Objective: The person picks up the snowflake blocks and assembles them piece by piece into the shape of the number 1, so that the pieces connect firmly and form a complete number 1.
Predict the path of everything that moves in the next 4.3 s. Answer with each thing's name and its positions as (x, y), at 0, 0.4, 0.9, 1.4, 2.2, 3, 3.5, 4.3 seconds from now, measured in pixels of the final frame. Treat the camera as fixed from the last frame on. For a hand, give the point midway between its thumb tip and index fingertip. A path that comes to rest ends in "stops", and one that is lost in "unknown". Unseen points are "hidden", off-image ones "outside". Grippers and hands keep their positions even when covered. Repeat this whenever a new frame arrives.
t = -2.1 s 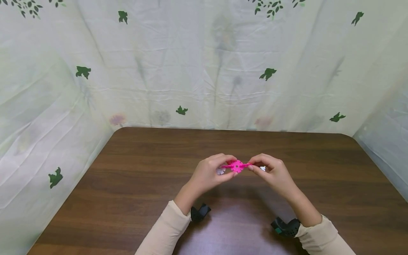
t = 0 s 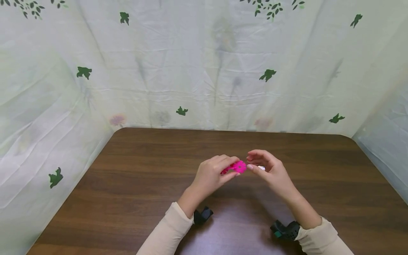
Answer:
white snowflake block: hidden (276, 170) (276, 170) (276, 170) (275, 171) (272, 170) (268, 167) (253, 163)
right hand: (243, 160) (255, 157) (262, 162) (266, 166) (268, 171) (266, 169) (262, 166) (249, 165)

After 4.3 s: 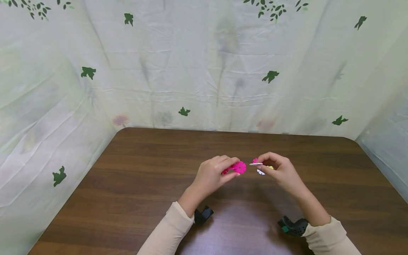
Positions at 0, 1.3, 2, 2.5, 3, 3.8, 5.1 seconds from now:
white snowflake block: (256, 164) (251, 171) (250, 167) (250, 167) (249, 168) (245, 170) (240, 165)
right hand: (251, 166) (247, 172) (246, 169) (248, 169) (246, 170) (243, 171) (251, 165)

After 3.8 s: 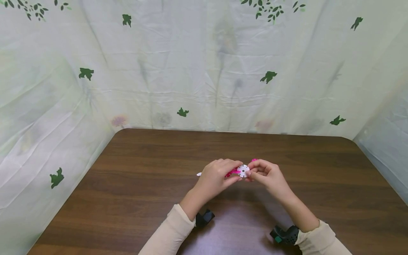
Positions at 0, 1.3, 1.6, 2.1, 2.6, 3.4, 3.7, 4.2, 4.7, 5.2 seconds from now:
white snowflake block: (260, 170) (260, 170) (260, 170) (260, 170) (261, 171) (261, 169) (260, 166) (256, 165) (252, 168) (252, 169)
right hand: (241, 171) (250, 165) (254, 166) (255, 170) (255, 171) (255, 168) (255, 166) (251, 166) (248, 169) (247, 172)

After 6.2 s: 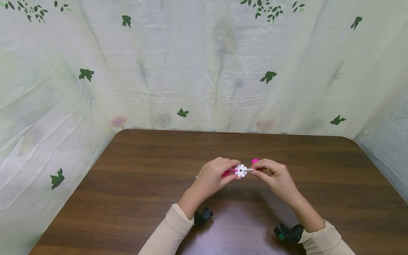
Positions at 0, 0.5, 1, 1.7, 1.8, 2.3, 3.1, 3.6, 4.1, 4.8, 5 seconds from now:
chain of pink and white snowflake blocks: (228, 173) (229, 170) (230, 174) (217, 174) (217, 174) (215, 173) (223, 172) stops
white snowflake block: (241, 171) (240, 169) (239, 171) (235, 175) (235, 175) (232, 171) stops
white snowflake block: (249, 170) (249, 169) (246, 171) (243, 174) (243, 174) (240, 170) stops
right hand: (246, 172) (245, 170) (242, 171) (239, 173) (239, 173) (246, 164) (259, 161) (262, 164) (262, 167) (260, 166) (258, 165)

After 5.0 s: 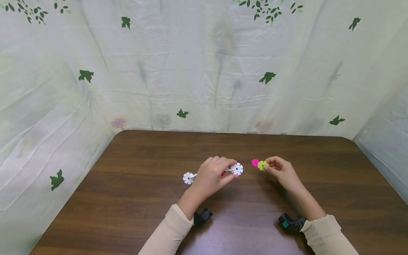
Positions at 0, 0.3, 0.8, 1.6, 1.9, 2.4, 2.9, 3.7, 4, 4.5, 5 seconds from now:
chain of pink and white snowflake blocks: (222, 173) (223, 173) (224, 174) (225, 176) (226, 176) (225, 175) (225, 174) (199, 177) (198, 178) (196, 179) (193, 177)
yellow snowflake block: (263, 166) (259, 165) (252, 168) (250, 171) (249, 172) (248, 171) (248, 171) (245, 172) (243, 173) (242, 172) (238, 169)
right hand: (257, 165) (254, 165) (248, 169) (246, 173) (246, 174) (245, 173) (244, 171) (241, 172) (240, 173) (240, 172) (248, 163)

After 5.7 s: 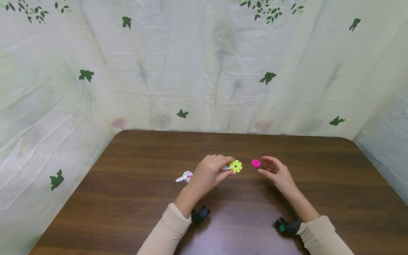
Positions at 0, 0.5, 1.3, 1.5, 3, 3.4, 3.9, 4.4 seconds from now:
pink snowflake block: (256, 163) (256, 163) (256, 163) (256, 163) (250, 160) (246, 162) stops
right hand: (254, 163) (254, 165) (251, 163) (251, 163) (244, 160) (240, 165) stops

